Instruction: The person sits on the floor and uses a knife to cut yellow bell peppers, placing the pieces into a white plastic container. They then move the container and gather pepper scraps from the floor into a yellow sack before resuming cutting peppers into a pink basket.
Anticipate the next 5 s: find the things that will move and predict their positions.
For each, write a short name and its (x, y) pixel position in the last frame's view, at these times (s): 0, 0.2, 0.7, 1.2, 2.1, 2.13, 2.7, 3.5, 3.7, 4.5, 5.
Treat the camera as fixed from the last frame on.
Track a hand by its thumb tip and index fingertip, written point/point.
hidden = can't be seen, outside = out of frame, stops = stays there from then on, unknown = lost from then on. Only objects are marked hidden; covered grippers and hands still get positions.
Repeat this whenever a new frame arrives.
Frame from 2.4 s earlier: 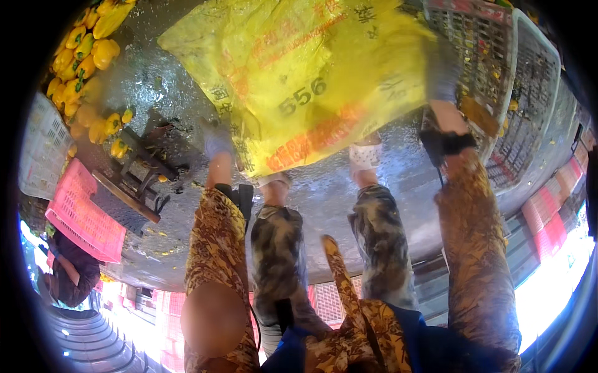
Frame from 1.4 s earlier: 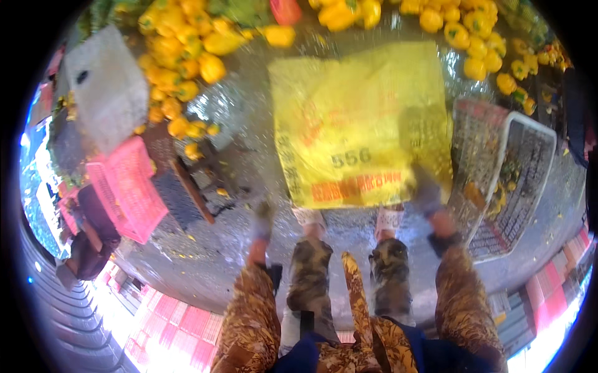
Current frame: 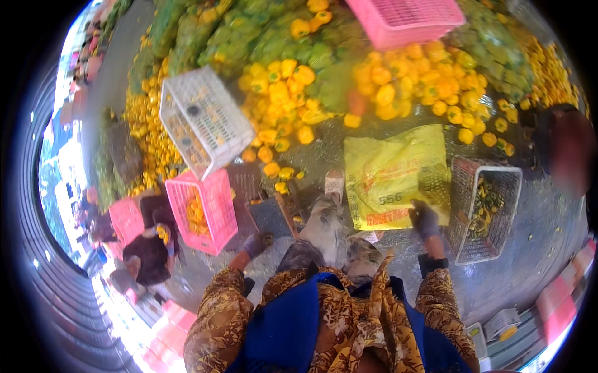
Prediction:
pink plastic basket: (406, 17) (406, 17) (406, 17) outside (378, 4) (377, 9) (392, 59) (402, 172) (402, 174) (368, 181) (368, 181)
left hand: (270, 240)/(270, 233) (270, 230)/(270, 222) (278, 183)/(278, 174) (389, 22)/(364, 12) (302, 29)/(302, 29) (301, 32)/(301, 30) (271, 68)/(283, 53) (340, 148)/(349, 137) (344, 152)/(349, 138) (266, 133)/(273, 129) (295, 123)/(302, 120)
right hand: (410, 211)/(413, 202) (425, 221)/(428, 214) (408, 242)/(410, 237) (403, 183)/(405, 178) (435, 46)/(437, 49) (427, 47)/(434, 51) (413, 128)/(418, 125) (400, 223)/(404, 222) (392, 221)/(396, 219) (308, 267)/(310, 266) (298, 256)/(299, 256)

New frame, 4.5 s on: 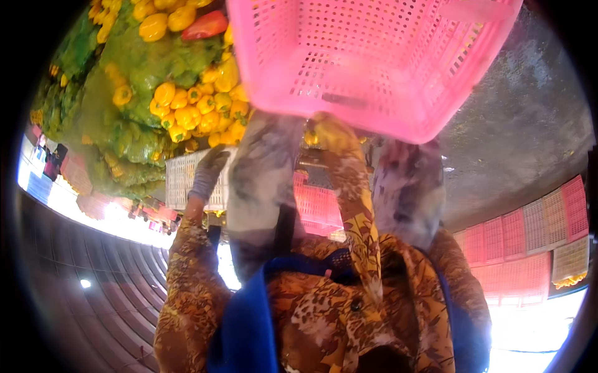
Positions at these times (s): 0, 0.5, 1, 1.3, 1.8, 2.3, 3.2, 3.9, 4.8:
knife: hidden hidden hidden outside outside outside outside (465, 85) outside
red bell pepper: (206, 26) (206, 26) (206, 26) (206, 26) (206, 26) (217, 16) (164, 71) hidden hidden
left hand: (225, 157)/(225, 144) (219, 123)/(221, 106) (230, 127)/(233, 118) (252, 119)/(254, 111) (264, 89)/(264, 82) (231, 29)/(229, 14) (149, 78)/(156, 60) (113, 59)/(110, 38) outside
right hand: (428, 188)/(431, 181) (412, 178)/(415, 174) (423, 165)/(426, 163) (456, 151)/(457, 149) outside outside outside (447, 153)/(454, 110) (367, 15)/(372, 1)

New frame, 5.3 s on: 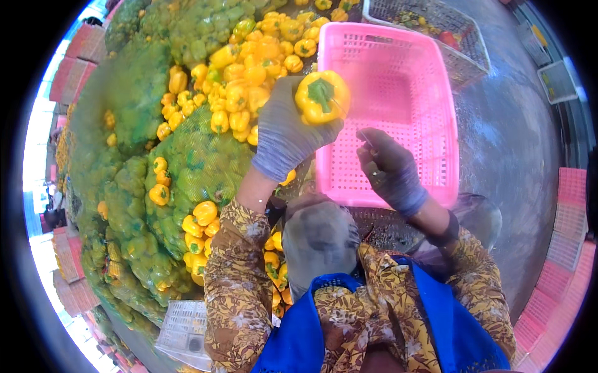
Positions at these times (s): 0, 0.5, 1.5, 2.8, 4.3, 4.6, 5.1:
white crate with pepper scraps: (435, 33) (435, 33) (435, 33) (425, 24) (493, 146) (493, 162) (489, 145)
knife: (355, 126) (377, 132) (345, 133) hidden hidden hidden (454, 150)
yellow bell pepper: (322, 97) (368, 101) (346, 163) (391, 149) stops
left hand: (340, 122)/(307, 86) (380, 121)/(361, 85) (377, 170)/(381, 147) (366, 150)/(363, 130) (371, 198)/(381, 171) (354, 175)/(358, 150) (238, 164)/(238, 152)
right hand: (362, 153)/(364, 134) (378, 157)/(379, 157) (384, 159)/(384, 138) (475, 70)/(476, 60) (463, 192)/(463, 192) (464, 216)/(466, 210) (443, 151)/(441, 127)

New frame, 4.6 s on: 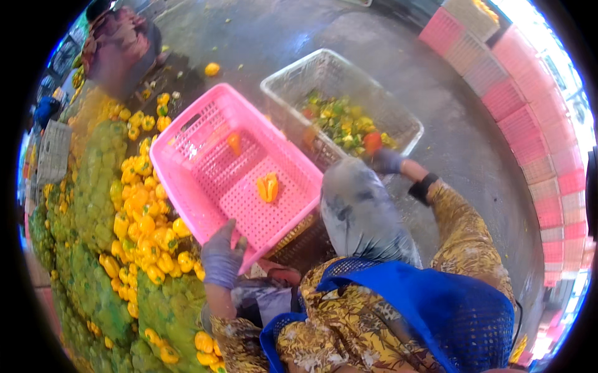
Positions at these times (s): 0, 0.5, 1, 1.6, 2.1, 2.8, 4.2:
pink plastic basket: (235, 175) (228, 185) stops
white crate with pepper scraps: (341, 112) (301, 116) stops
knife: hidden (277, 154) (225, 206) (192, 242) (198, 242) (205, 243) (250, 162)
yellow bell pepper: hidden (198, 265) (203, 255) (142, 261) (225, 240) (209, 264) (241, 241)
left hand: (240, 242)/(227, 223) (183, 296)/(177, 288) (222, 259)/(207, 246) (179, 250)/(138, 240) (245, 236)/(200, 221) (232, 254)/(212, 207) (266, 240)/(251, 218)
right hand: (363, 171)/(361, 165) (270, 165)/(255, 150) (237, 209)/(224, 199) (219, 257)/(201, 238) (256, 237)/(248, 224) (243, 236)/(223, 222) (283, 207)/(282, 201)

